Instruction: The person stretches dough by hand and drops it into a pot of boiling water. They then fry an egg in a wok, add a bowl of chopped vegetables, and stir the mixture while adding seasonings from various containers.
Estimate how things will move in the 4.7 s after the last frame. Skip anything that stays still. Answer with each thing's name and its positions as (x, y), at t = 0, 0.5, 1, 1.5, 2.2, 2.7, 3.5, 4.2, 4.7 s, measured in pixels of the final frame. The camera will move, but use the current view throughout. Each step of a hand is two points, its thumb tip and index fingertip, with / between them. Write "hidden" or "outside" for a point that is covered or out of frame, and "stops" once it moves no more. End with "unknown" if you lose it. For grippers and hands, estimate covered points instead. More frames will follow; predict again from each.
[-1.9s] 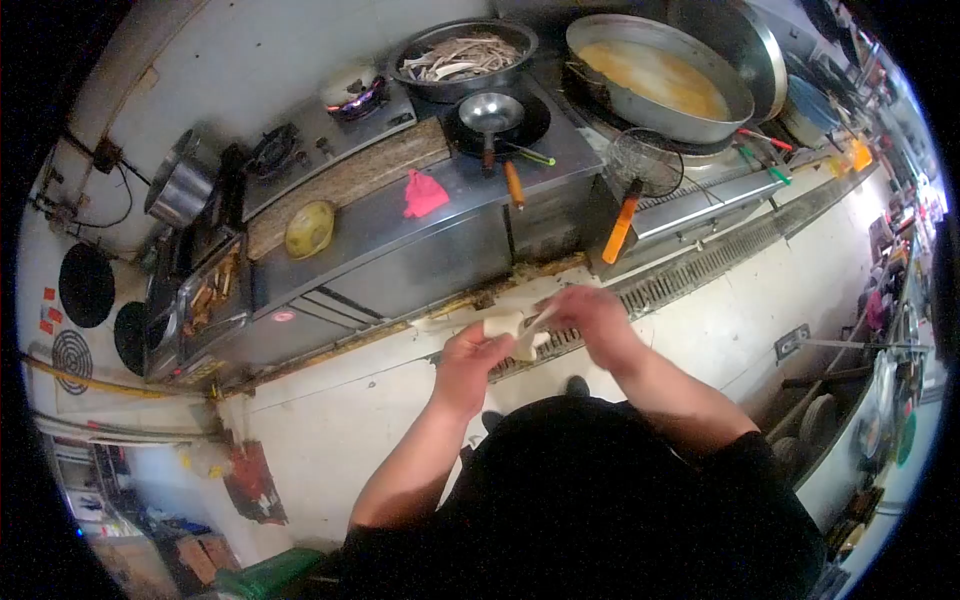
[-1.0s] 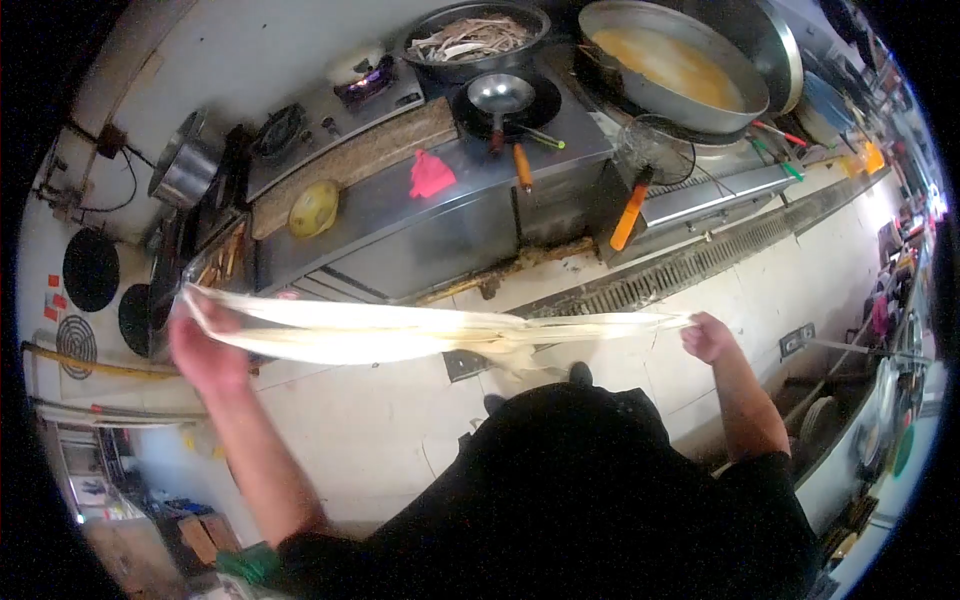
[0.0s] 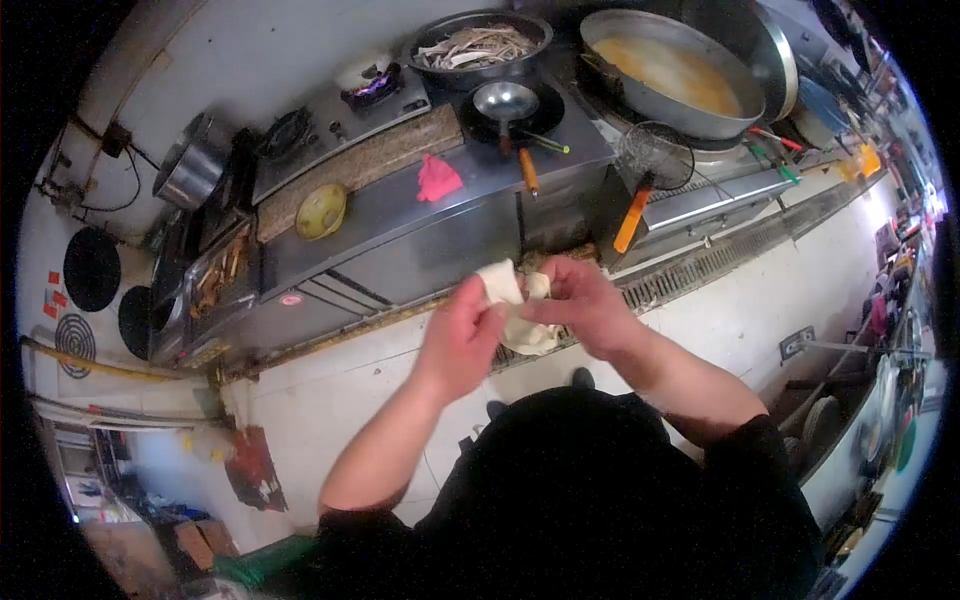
pale noodle dough: (523, 322) (477, 324) (379, 337) (325, 293) (277, 36) (315, 15) (328, 63) hidden hidden
left hand: (499, 310)/(503, 287) (322, 338)/(322, 324) (181, 338)/(183, 335) (318, 228)/(327, 205) (300, 214)/(291, 201) (345, 364)/(345, 367) (355, 388)/(351, 391) (394, 346)/(390, 349) (722, 293)/(714, 288)
right hand: (531, 309)/(536, 294) (671, 263)/(674, 247) (733, 215)/(727, 207) (339, 206)/(340, 184) outside outside (330, 52)/(323, 45) (661, 374)/(663, 368) (784, 388)/(781, 391)

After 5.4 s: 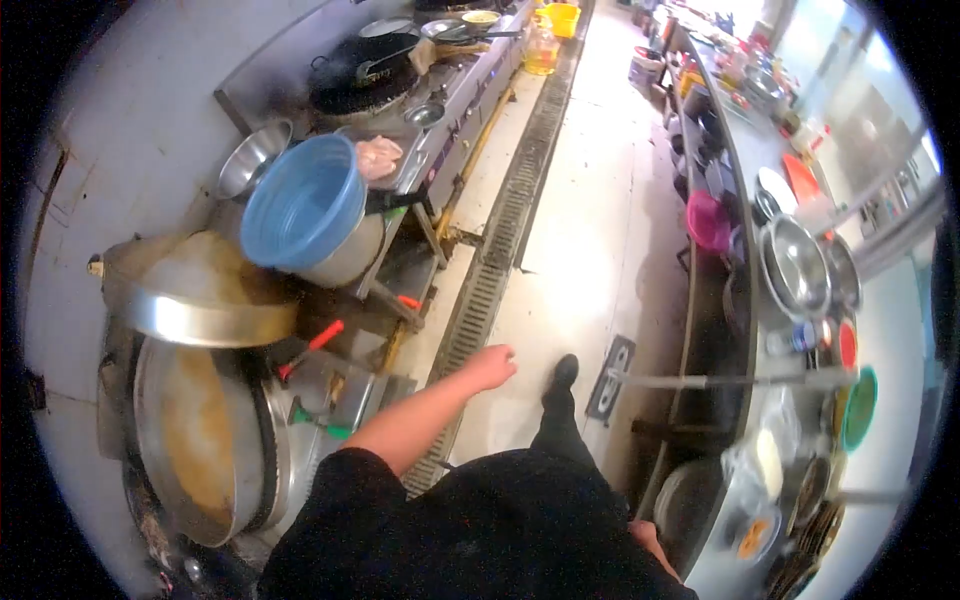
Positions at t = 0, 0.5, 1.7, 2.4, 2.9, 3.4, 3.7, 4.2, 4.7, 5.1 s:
long steel ladle: (398, 55) (398, 55) (399, 47) (407, 28) (403, 38) (415, 39) (407, 28) (402, 34) stops
fried egg: hidden (373, 79) (373, 79) (389, 49) (396, 45) (396, 42) (399, 35) (398, 32) (397, 43) (398, 40)
left hand: (512, 370)/(508, 360) (527, 198)/(519, 202) (524, 188)/(528, 195) (561, 145)/(566, 151) (574, 159)/(574, 165) (580, 163)/(580, 172) (574, 155)/(577, 163) (571, 160)/(570, 170) (578, 165)/(577, 175) (573, 157)/(573, 167)
right hand: (625, 526)/(626, 527) (674, 205)/(672, 208) (438, 35)/(429, 38) (442, 2)/(435, 9) (438, 28)/(429, 30) (436, 12)/(438, 13) (436, 5)/(434, 12) (449, 19)/(433, 22) (444, 18)/(431, 24) (429, 20)/(430, 21)

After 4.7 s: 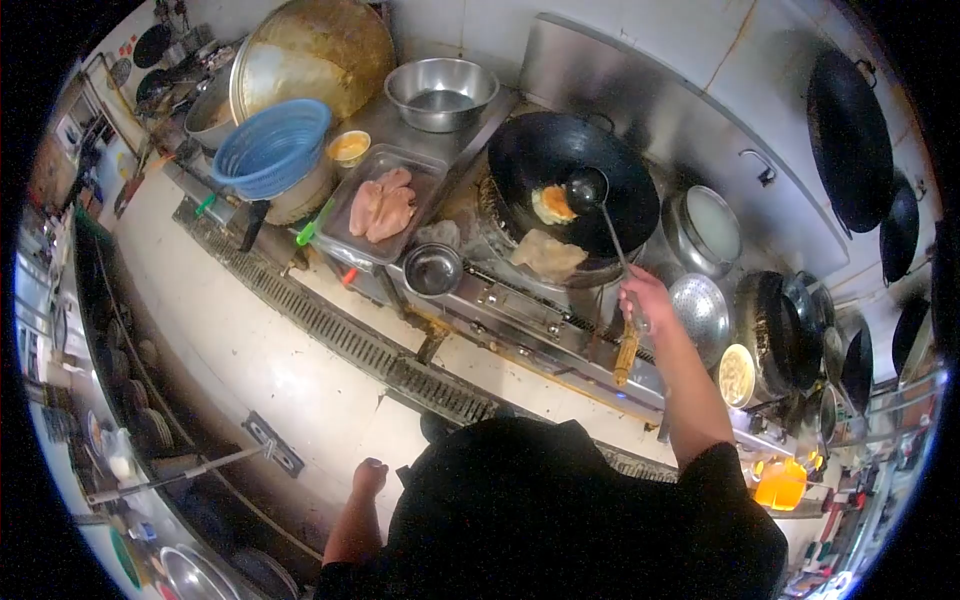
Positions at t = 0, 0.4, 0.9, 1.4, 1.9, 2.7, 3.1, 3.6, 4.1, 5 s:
long steel ladle: (612, 234) (602, 232) (598, 225) (609, 205) (602, 232) (606, 235) (631, 217) (606, 225) (589, 230) (592, 238)
right hand: (625, 285)/(628, 265) (615, 254)/(616, 257) (603, 243)/(609, 250) (615, 274)/(623, 247) (643, 305)/(637, 266) (650, 305)/(640, 265) (647, 290)/(649, 254) (625, 283)/(624, 255) (610, 280)/(609, 248) (640, 309)/(630, 273)

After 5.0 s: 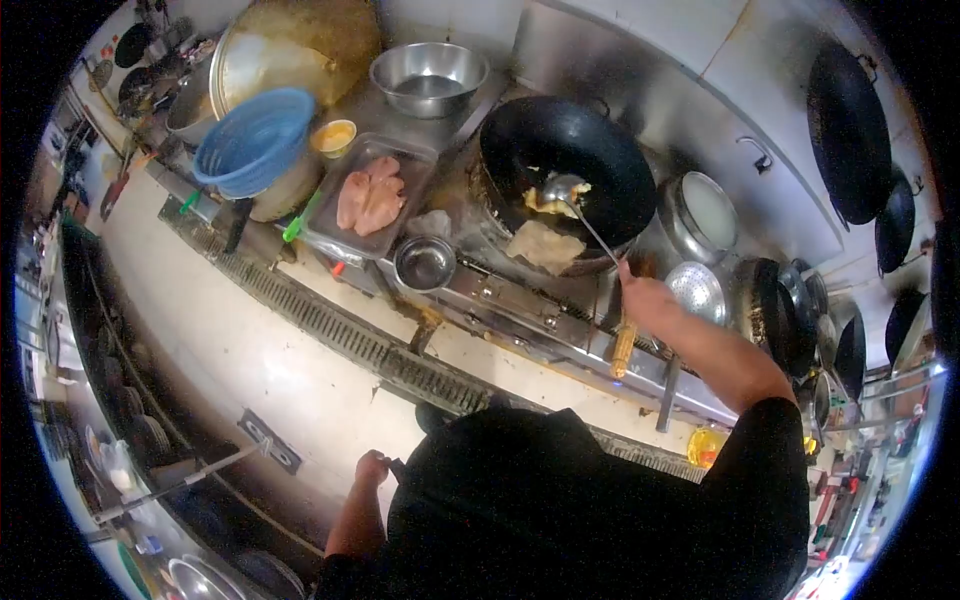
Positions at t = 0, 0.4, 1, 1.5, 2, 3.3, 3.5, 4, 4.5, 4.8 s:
long steel ladle: (591, 229) (594, 231) (596, 228) (605, 229) (610, 218) hidden hidden hidden hidden (621, 245)
fried egg: (550, 199) (551, 198) (552, 198) (554, 198) (551, 196) hidden hidden hidden hidden (568, 183)
small patterned bowl: hidden hidden hidden hidden hidden outside outside outside outside (411, 504)
chopped tomatoes and vegetables: hidden hidden hidden hidden hidden outside outside outside outside (399, 493)
left hand: (384, 455)/(382, 454) (384, 457)/(378, 452) (387, 460)/(379, 456) (390, 456)/(384, 450) (384, 464)/(377, 460) (490, 597)/(490, 594) outside outside outside (424, 532)/(412, 508)
right hand: (640, 303)/(630, 265) (642, 305)/(632, 264) (641, 299)/(633, 262) (645, 301)/(637, 261) (643, 296)/(641, 259) (500, 411)/(477, 392) (483, 484)/(459, 471) (491, 563)/(476, 549) (533, 466)/(518, 446) (626, 298)/(635, 262)

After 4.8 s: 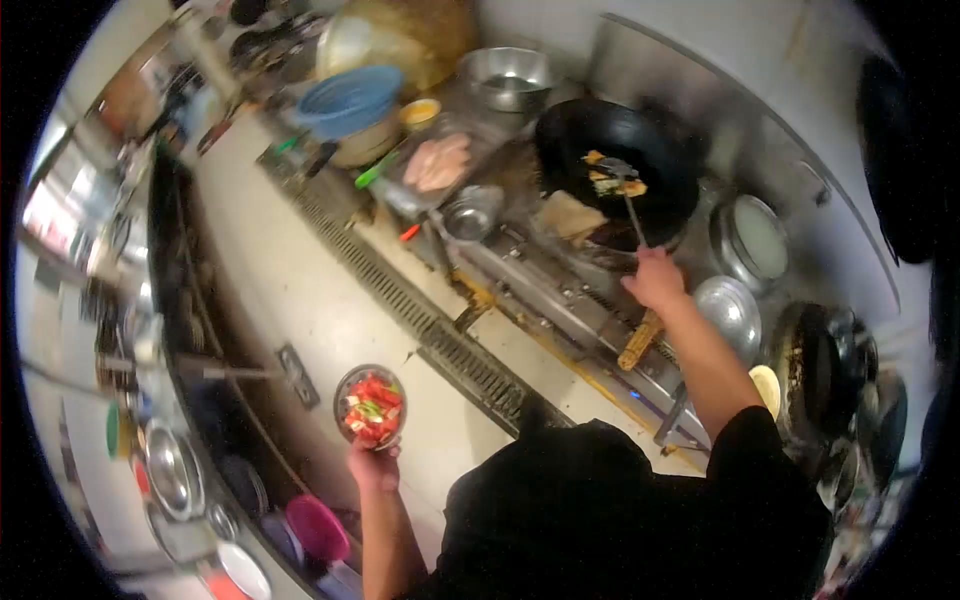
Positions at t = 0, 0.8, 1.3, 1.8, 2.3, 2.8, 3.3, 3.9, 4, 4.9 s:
long steel ladle: (634, 219) (646, 204) (633, 203) (611, 187) (619, 208) (621, 195) (636, 173) (650, 193) (634, 203) (588, 191)
fried egg: (612, 177) (628, 167) (628, 167) (628, 167) (628, 167) (628, 167) (628, 167) (589, 185) (584, 183) (588, 196)
small patterned bowl: (370, 406) (586, 112) (533, 116) (439, 120) (456, 103) stops
chopped tomatoes and vegetables: (372, 408) (603, 185) (609, 178) (609, 178) (609, 178) (609, 178) (609, 178) (617, 179) (609, 183) (571, 180)
left hand: (371, 440)/(373, 417) (577, 145)/(567, 111) (524, 132)/(522, 130) (435, 129)/(440, 130) (455, 107)/(455, 110) (464, 126)/(466, 130) (437, 247)/(437, 250) (391, 350)/(388, 348) (390, 355)/(389, 353) (373, 335)/(370, 337)
right hand: (633, 273)/(648, 240) (612, 315)/(632, 296) (591, 301)/(613, 285) (581, 277)/(593, 263) (575, 290)/(595, 284) (574, 269)/(596, 263) (622, 229)/(636, 217) (630, 261)/(648, 243) (624, 251)/(636, 234) (586, 259)/(600, 239)

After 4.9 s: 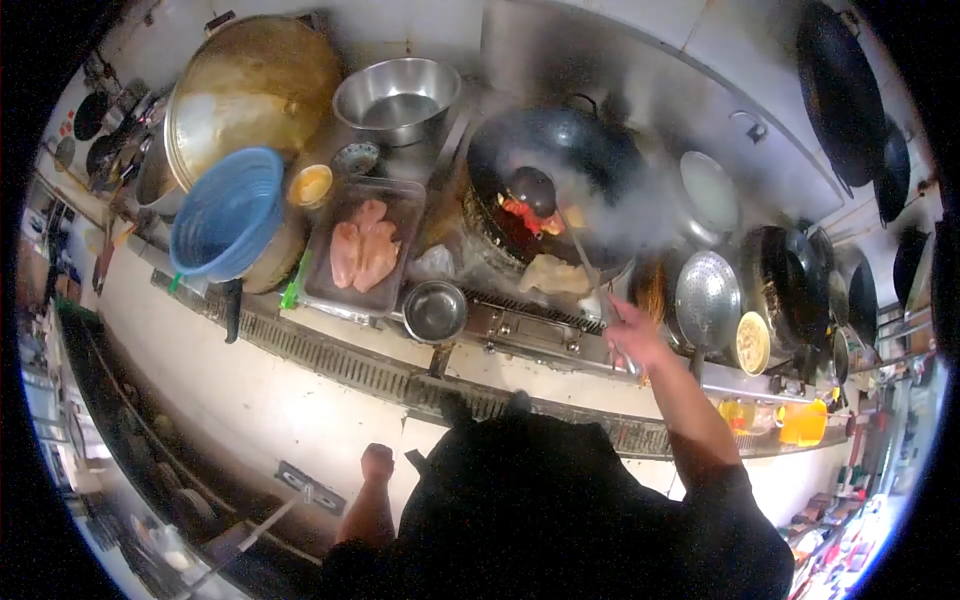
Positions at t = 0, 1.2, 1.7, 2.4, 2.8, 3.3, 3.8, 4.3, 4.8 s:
long steel ladle: (579, 252) (570, 248) (587, 260) (717, 352) (809, 470) (799, 530) (809, 551) (814, 567) (815, 567)
fried egg: (546, 223) (520, 208) (531, 197) hidden hidden hidden hidden hidden hidden
chopped tomatoes and vegetables: (525, 214) (540, 214) (547, 213) hidden hidden hidden hidden hidden hidden
left hand: (389, 454)/(387, 456) (373, 430)/(370, 427) (368, 435)/(364, 432) (561, 416)/(556, 413) (783, 504)/(783, 493) (792, 527)/(791, 527) (809, 544)/(809, 545) (817, 566)/(815, 565) (823, 560)/(820, 560)
right hand: (610, 337)/(607, 301) (594, 327)/(595, 290) (599, 331)/(602, 291) (704, 430)/(697, 394) (780, 519)/(783, 500) (764, 571)/(758, 572) outside outside outside

